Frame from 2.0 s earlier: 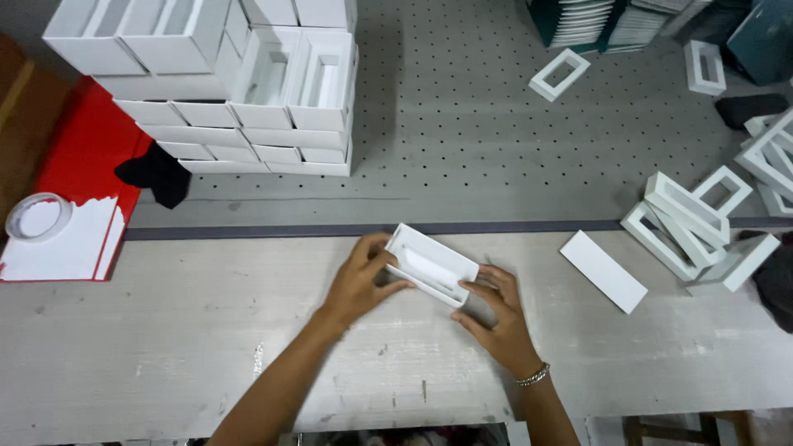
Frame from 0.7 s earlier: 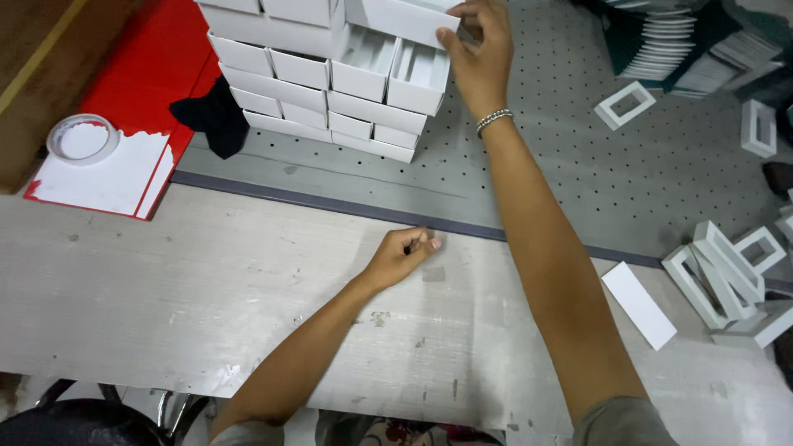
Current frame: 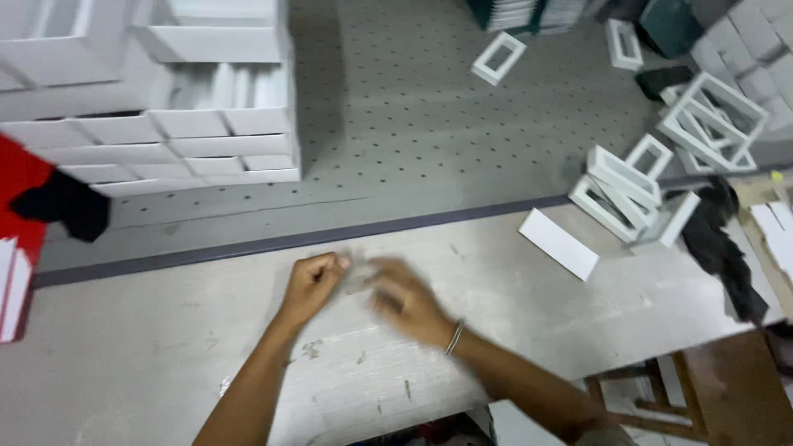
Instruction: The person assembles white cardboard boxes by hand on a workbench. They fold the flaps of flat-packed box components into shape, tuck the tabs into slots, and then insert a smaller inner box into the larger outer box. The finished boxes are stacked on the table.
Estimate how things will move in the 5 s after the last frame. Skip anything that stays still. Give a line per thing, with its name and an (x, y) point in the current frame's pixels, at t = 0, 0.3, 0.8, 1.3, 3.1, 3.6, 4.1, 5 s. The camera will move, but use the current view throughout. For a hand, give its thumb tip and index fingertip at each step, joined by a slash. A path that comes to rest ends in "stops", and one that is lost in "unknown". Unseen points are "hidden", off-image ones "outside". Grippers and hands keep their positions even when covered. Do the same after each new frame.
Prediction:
white die-cut cardboard box blank: hidden hidden hidden hidden hidden (430, 132) (422, 98) (396, 248)
white die-cut cardboard box blanks: hidden hidden hidden hidden hidden (432, 129) (425, 113) (413, 134)
left hand: (346, 261)/(329, 284) (349, 259)/(324, 280) (360, 261)/(337, 282) (364, 260)/(343, 281) (374, 258)/(360, 275) (435, 166)/(412, 180) (405, 107)/(344, 109) (389, 306)/(402, 288)
right hand: (369, 304)/(361, 289) (387, 324)/(375, 323) (565, 221)/(568, 218) (546, 234)/(558, 216) (691, 218)/(703, 193) (429, 207)/(422, 199) (440, 128)/(434, 124) (428, 293)/(419, 273)

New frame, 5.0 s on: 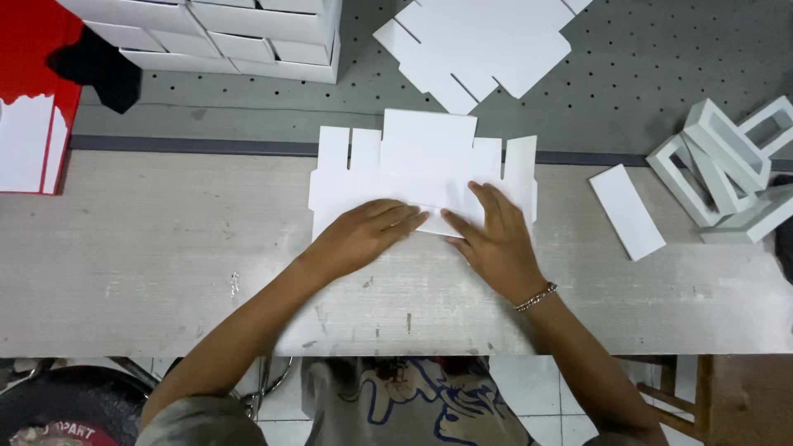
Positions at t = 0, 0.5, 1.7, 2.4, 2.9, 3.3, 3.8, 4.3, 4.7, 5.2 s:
white die-cut cardboard box blank: (424, 177) (423, 182) (424, 245) (432, 203) (408, 191) (406, 187) (415, 206) (416, 232) (449, 247) (451, 255)
left hand: (404, 238)/(421, 222) (402, 243)/(415, 227) (406, 249)/(422, 255) (416, 305)/(435, 238) (390, 241)/(401, 219) (393, 232)/(394, 219) (387, 238)/(392, 236) (327, 228)/(338, 201) (369, 256)/(381, 235) (382, 264)/(396, 237)
right hand: (449, 233)/(443, 210) (432, 245)/(431, 222) (493, 189)/(489, 166) (434, 266)/(436, 248) (429, 255)/(425, 226) (426, 220)/(429, 214) (416, 241)/(413, 231) (509, 254)/(509, 248) (523, 259)/(552, 248) (530, 273)/(542, 247)

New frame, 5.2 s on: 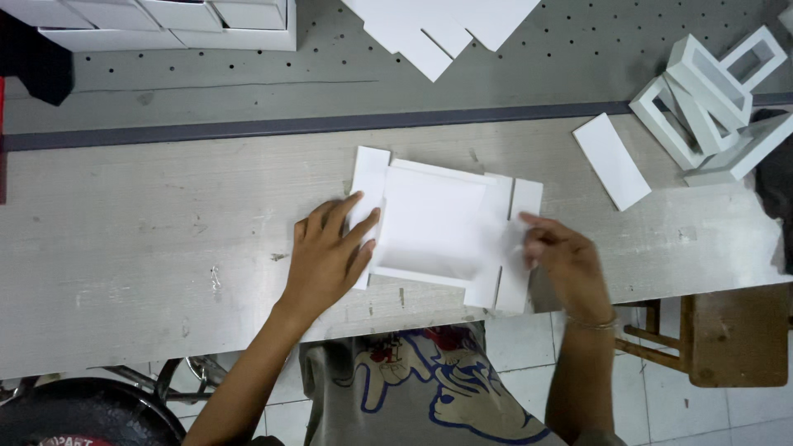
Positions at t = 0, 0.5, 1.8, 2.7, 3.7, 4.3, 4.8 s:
white die-cut cardboard box blank: (439, 228) (437, 236) (404, 150) (397, 216) (412, 183) (397, 190) (402, 179)
left hand: (369, 244)/(380, 215) (371, 229)/(355, 186) (413, 246)/(399, 193) (370, 339)/(392, 292) (374, 230)/(325, 164) (398, 321)/(399, 237) (373, 220)/(377, 176)
right hand: (521, 239)/(531, 211) (524, 240)/(557, 200) (408, 292)/(399, 196) (444, 337)/(415, 287) (437, 245)/(466, 208) (403, 300)/(404, 239) (421, 223)/(423, 174)

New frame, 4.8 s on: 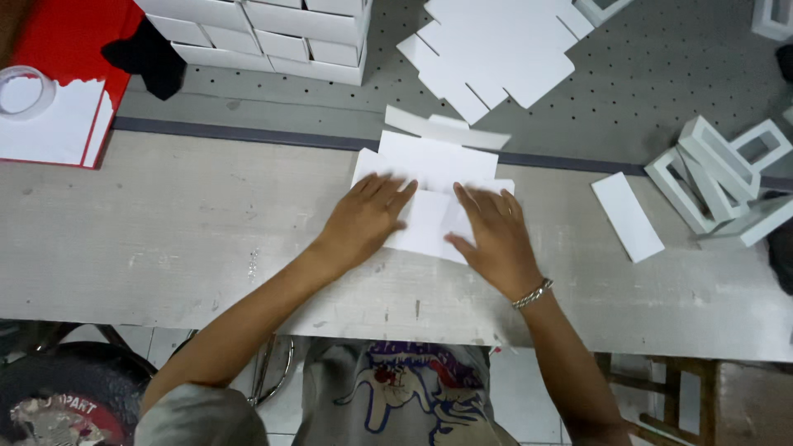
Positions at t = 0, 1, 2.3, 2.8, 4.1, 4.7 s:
white die-cut cardboard box blank: (434, 196) (435, 172) (428, 172) (429, 165) (439, 201) (461, 197)
left hand: (403, 230)/(413, 190) (414, 284)/(427, 243) (429, 221)/(434, 182) (452, 258)/(440, 172) (365, 173)/(367, 155) (374, 193)/(411, 190)
right hand: (445, 237)/(453, 194) (436, 271)/(434, 235) (433, 219)/(430, 173) (410, 244)/(439, 166) (478, 259)/(458, 244) (490, 264)/(485, 226)

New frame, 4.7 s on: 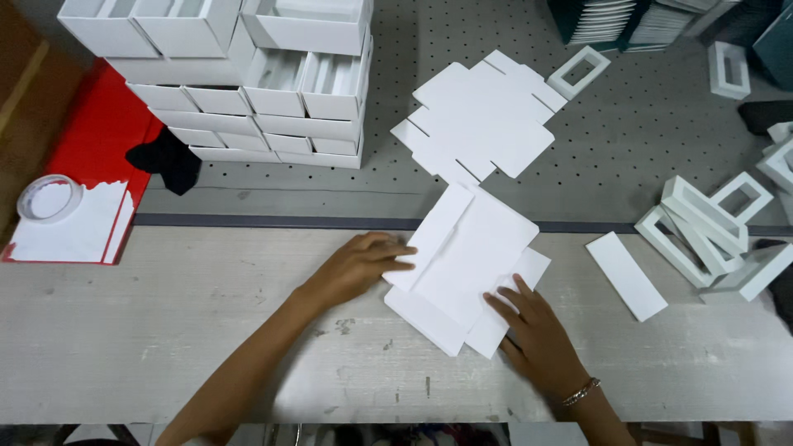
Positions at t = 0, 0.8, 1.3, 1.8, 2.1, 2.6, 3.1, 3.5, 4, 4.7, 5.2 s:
white die-cut cardboard box blank: (461, 269) (474, 276) (475, 271) (477, 271) (479, 273) (477, 284) (477, 276) (475, 278) (475, 270) (468, 262) (428, 280)
left hand: (379, 269)/(413, 266) (409, 313)/(418, 298) (403, 299)/(417, 284) (424, 269)/(424, 269) (418, 288)/(425, 281) (408, 304)/(413, 298) (420, 282)/(421, 262) (444, 328)/(431, 271) (452, 350)/(437, 267) (469, 350)/(475, 304) (391, 349)/(385, 303)
right hand: (496, 333)/(487, 296) (515, 354)/(508, 306) (518, 353)/(514, 311) (516, 356)/(511, 305) (527, 336)/(524, 313) (539, 329)/(526, 319) (519, 293)/(531, 287) (510, 325)/(524, 290) (495, 346)/(509, 288) (497, 332)/(513, 325) (476, 307)/(494, 266)

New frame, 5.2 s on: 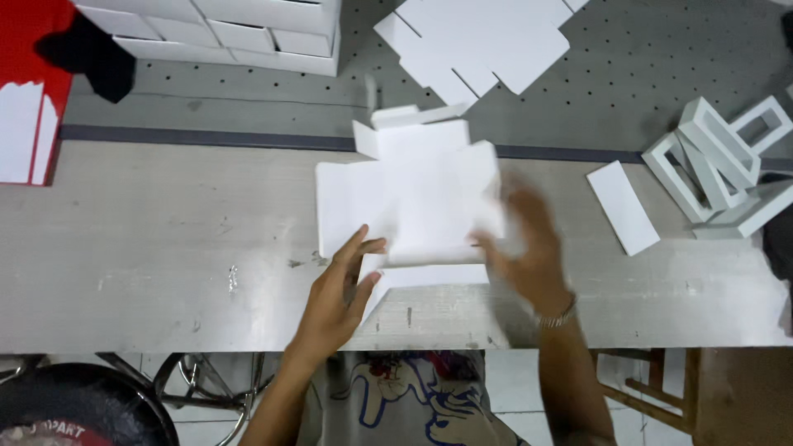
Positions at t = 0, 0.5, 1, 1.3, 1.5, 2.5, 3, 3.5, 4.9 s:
white die-cut cardboard box blank: (415, 204) (414, 243) (395, 277) (413, 197) (419, 192) (436, 217) (436, 205) (436, 203) (433, 191)
left hand: (373, 278)/(366, 229) (356, 223)/(361, 206) (309, 366)/(299, 370) (371, 293)/(370, 237) (369, 263)/(371, 216) (370, 275)/(382, 256) (354, 240)/(375, 229) (351, 238)/(376, 226) (400, 245)/(384, 193)
right hand: (467, 235)/(492, 191) (476, 205)/(480, 190) (478, 250)/(476, 234) (500, 222)/(505, 206) (458, 255)/(468, 201) (501, 267)/(500, 230) (486, 261)/(492, 222) (509, 232)/(491, 230) (479, 238)/(487, 198)

